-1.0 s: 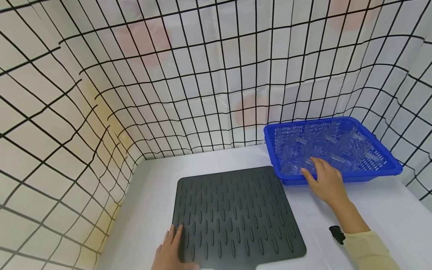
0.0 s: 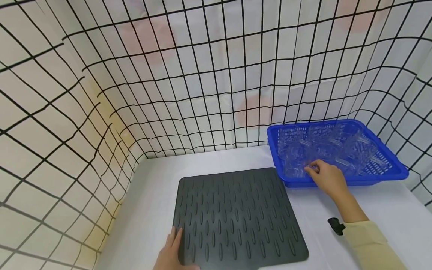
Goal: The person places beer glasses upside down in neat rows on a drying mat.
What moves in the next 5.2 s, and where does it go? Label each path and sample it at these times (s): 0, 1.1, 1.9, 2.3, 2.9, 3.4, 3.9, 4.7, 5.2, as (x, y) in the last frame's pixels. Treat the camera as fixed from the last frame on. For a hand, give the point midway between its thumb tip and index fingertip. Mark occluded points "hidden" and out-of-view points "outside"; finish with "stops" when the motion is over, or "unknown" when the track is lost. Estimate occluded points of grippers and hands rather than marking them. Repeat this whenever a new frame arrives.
clear beer glass with handle: (296, 160) (293, 159) (298, 157) (301, 153) (298, 156) (292, 157) (289, 160) (277, 166) (271, 174)
right hand: (310, 168) (306, 161) (317, 153) (319, 152) (317, 154) (313, 155) (307, 158) (297, 165) (292, 172)

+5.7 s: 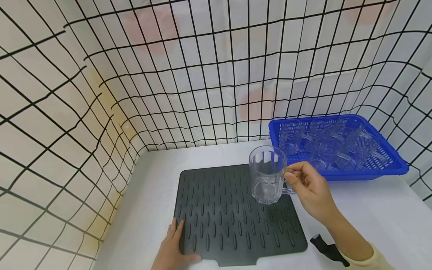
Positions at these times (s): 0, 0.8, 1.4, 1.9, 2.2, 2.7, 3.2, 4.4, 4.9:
clear beer glass with handle: (267, 175) (257, 183) (251, 189) (247, 194) (246, 194) (245, 196) (243, 199) (239, 222) (238, 221)
right hand: (290, 174) (278, 181) (271, 186) (267, 190) (266, 190) (266, 191) (263, 197) (259, 219) (264, 203)

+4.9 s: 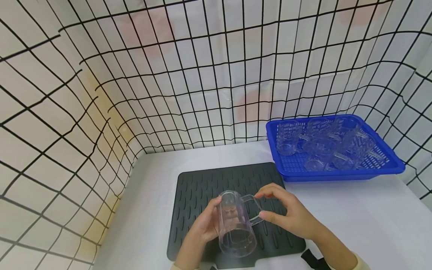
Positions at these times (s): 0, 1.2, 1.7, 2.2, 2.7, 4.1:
clear beer glass with handle: (236, 223) (229, 215) (227, 213) (228, 212) (228, 214) (202, 191)
left hand: (233, 201) (227, 202) (227, 203) (230, 204) (230, 205) (200, 185)
right hand: (261, 205) (266, 196) (261, 194) (254, 198) (250, 202) (221, 185)

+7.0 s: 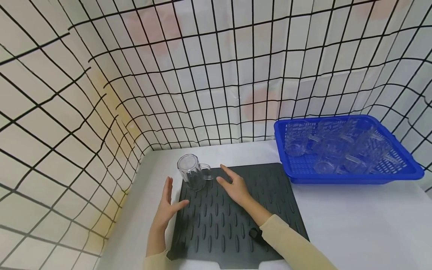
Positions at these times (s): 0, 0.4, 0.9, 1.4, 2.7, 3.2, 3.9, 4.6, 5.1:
left hand: (181, 188) (181, 205) (193, 221) (199, 226) (202, 233) unknown
right hand: (222, 170) (235, 168) (248, 171) (267, 175) (335, 161) (349, 155) (360, 152) (352, 155) (347, 161)

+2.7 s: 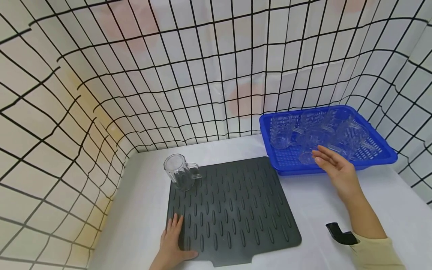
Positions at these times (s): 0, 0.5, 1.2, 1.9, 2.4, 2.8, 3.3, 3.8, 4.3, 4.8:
clear beer glass with handle: (313, 146) (313, 146) (313, 146) (313, 146) (312, 147) (315, 146) (321, 144) (317, 140) (312, 136) (304, 141)
right hand: (318, 152) (330, 146) (340, 142) (333, 145) (329, 152) (329, 152) (334, 149) (333, 142) (330, 138) (323, 140)

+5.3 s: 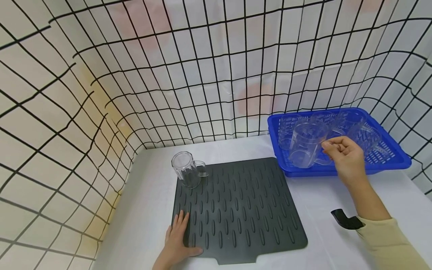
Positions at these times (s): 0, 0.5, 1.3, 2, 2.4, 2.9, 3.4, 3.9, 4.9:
clear beer glass with handle: (306, 145) (299, 146) (285, 147) (270, 149) (264, 152) (254, 157) (245, 161) (240, 166) (234, 170)
right hand: (326, 144) (320, 145) (304, 147) (288, 149) (281, 152) (272, 155) (264, 160) (258, 163) (252, 167)

